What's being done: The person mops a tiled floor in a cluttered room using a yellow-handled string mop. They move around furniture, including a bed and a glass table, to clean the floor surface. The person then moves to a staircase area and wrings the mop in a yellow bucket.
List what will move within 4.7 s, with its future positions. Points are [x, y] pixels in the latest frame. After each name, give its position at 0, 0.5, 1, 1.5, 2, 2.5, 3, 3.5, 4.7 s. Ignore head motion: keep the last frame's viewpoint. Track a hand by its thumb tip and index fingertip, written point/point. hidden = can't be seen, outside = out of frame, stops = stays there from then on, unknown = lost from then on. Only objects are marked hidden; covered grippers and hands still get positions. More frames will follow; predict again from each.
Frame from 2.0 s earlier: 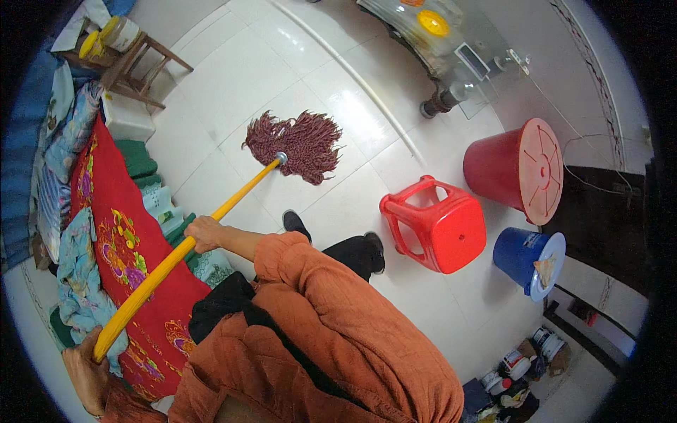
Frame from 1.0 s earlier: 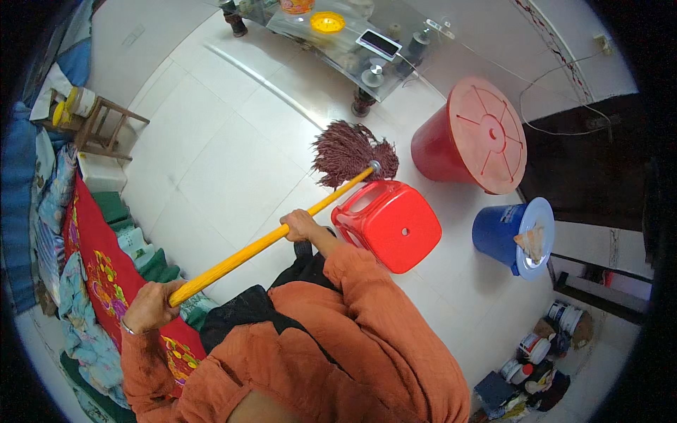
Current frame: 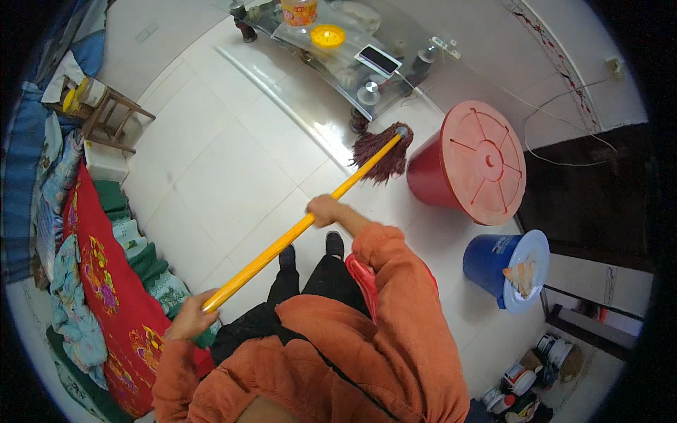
yellow-handled string mop: [341, 191] [367, 193] [261, 283] [241, 308] [357, 303] [328, 346] [235, 337] [199, 213] [161, 279]
left hand: [218, 310]/[219, 291] [276, 304]/[277, 279] [170, 406]/[159, 390] outside outside/[265, 419] [242, 407]/[240, 396] [175, 412]/[172, 416] [179, 310]/[164, 292] [177, 405]/[160, 389]
right hand: [320, 220]/[316, 216] [349, 211]/[350, 210] [234, 304]/[237, 304] [224, 334]/[224, 329] [328, 312]/[324, 306] [333, 321]/[324, 316] [248, 290]/[246, 284] [220, 193]/[218, 177] [187, 285]/[186, 280]

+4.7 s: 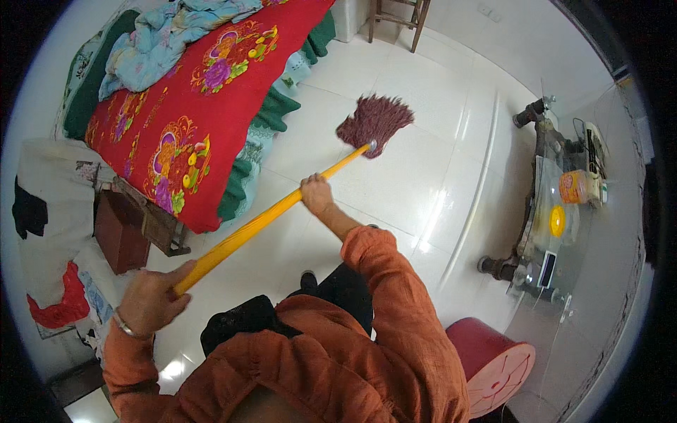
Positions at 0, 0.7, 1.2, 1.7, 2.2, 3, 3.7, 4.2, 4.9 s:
yellow-handled string mop: [323, 177] [253, 305] [305, 294] [264, 338] [204, 372] [262, 335] [191, 300] [165, 375] [206, 400]
left hand: [188, 301]/[188, 264] [135, 395]/[128, 384] [237, 398]/[233, 382] [182, 397]/[177, 386] [125, 396]/[123, 392] [185, 369]/[187, 356] [147, 366]/[137, 357] [106, 406]/[104, 396] outside
right hand: [304, 189]/[308, 186] [242, 305]/[238, 298] [311, 260]/[312, 259] [285, 302]/[284, 300] [218, 344]/[222, 344] [297, 308]/[306, 305] [232, 262]/[236, 255] [190, 345]/[191, 343] [217, 376]/[220, 374]

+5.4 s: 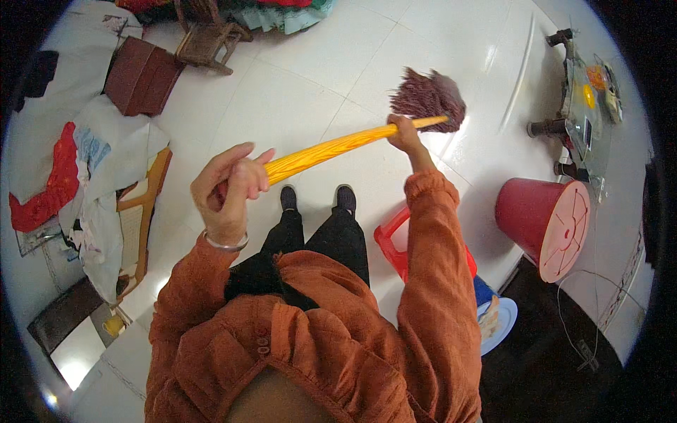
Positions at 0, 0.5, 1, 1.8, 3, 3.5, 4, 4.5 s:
yellow-handled string mop: [383, 132] [270, 193] [141, 230] [179, 214] [188, 255] [148, 260] [245, 157] [369, 111]
left hand: [240, 167]/[249, 147] [125, 235]/[132, 238] [76, 319]/[76, 314] [81, 318]/[76, 306] [154, 371]/[156, 369] [122, 419]/[123, 411] [109, 261]/[102, 245] [219, 76]/[236, 74]
right hand: [388, 128]/[390, 127] [307, 177]/[308, 175] [165, 213]/[174, 211] [210, 210]/[214, 205] [217, 242]/[214, 237] [178, 274]/[177, 270] [277, 158]/[277, 153] [383, 135]/[384, 132]

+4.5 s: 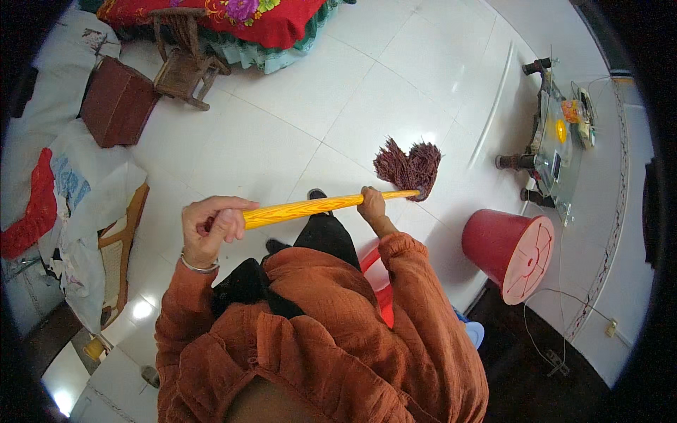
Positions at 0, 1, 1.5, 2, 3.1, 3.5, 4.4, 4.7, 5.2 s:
yellow-handled string mop: [354, 200] [306, 164] [346, 89] [311, 63] [153, 280] [119, 297] [134, 223] [140, 232] [104, 235]
small wooden slat-back chair: [186, 63] [186, 63] [186, 63] [186, 63] [186, 63] [186, 63] [192, 54] [177, 60] [141, 69]
left hand: [229, 210]/[245, 205] [221, 326]/[237, 336] [287, 168]/[299, 170] [260, 121]/[269, 97] [127, 385]/[134, 382] [110, 408]/[101, 399] [58, 363]/[59, 359] [59, 369]/[61, 368] [46, 328]/[47, 324]
right hand: [361, 199]/[362, 197] [312, 141]/[320, 138] [365, 87]/[362, 85] [332, 76]/[328, 67] [190, 260]/[182, 258] [216, 225]/[213, 220] [215, 34]/[219, 30] [187, 52]/[194, 47] [132, 59]/[133, 56]

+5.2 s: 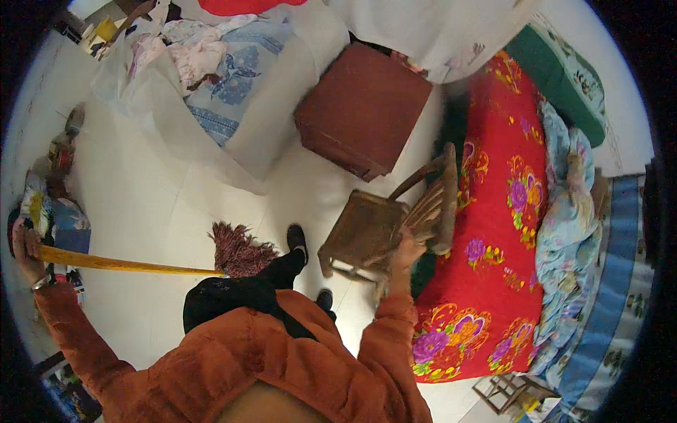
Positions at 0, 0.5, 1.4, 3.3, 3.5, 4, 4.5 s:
yellow-handled string mop: [164, 270] [145, 245] [177, 270] [370, 376] [434, 333] [476, 169] [474, 209]
small wooden slat-back chair: [389, 227] [416, 135] [379, 82] [361, 83] stops
left hand: [18, 234]/[22, 220] [31, 197]/[36, 185] [96, 406]/[92, 390] unknown
right hand: [406, 230]/[410, 229] [423, 87]/[425, 88] [328, 109]/[319, 100] [304, 362]/[309, 361] [389, 284]/[394, 281] [442, 153]/[447, 147] [422, 196]/[431, 193]

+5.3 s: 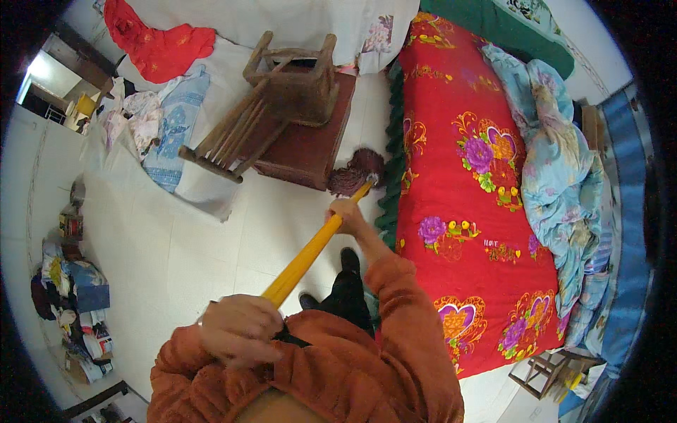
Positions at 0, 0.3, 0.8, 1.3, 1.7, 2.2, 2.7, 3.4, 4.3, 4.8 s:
yellow-handled string mop: [333, 223] [364, 147] [373, 117] [380, 111] [395, 62] [398, 39] [380, 41] [370, 29] [375, 76] [331, 189]
left hand: [272, 347]/[279, 352] [350, 225]/[369, 222] [364, 180]/[353, 159] [382, 163]/[382, 124] [430, 60]/[439, 47] [460, 26]/[460, 21] [436, 35]/[434, 34] [409, 9]/outside [365, 47]/[377, 35] [259, 209]/[261, 199]
right hand: [327, 214]/[334, 214] [362, 139]/[362, 141] [354, 134]/[367, 122] [362, 125]/[364, 125] [381, 91]/[381, 83] [367, 58]/[366, 57] [339, 54]/[338, 48] [346, 54]/[346, 47] [367, 99]/[372, 95] [325, 186]/[335, 181]

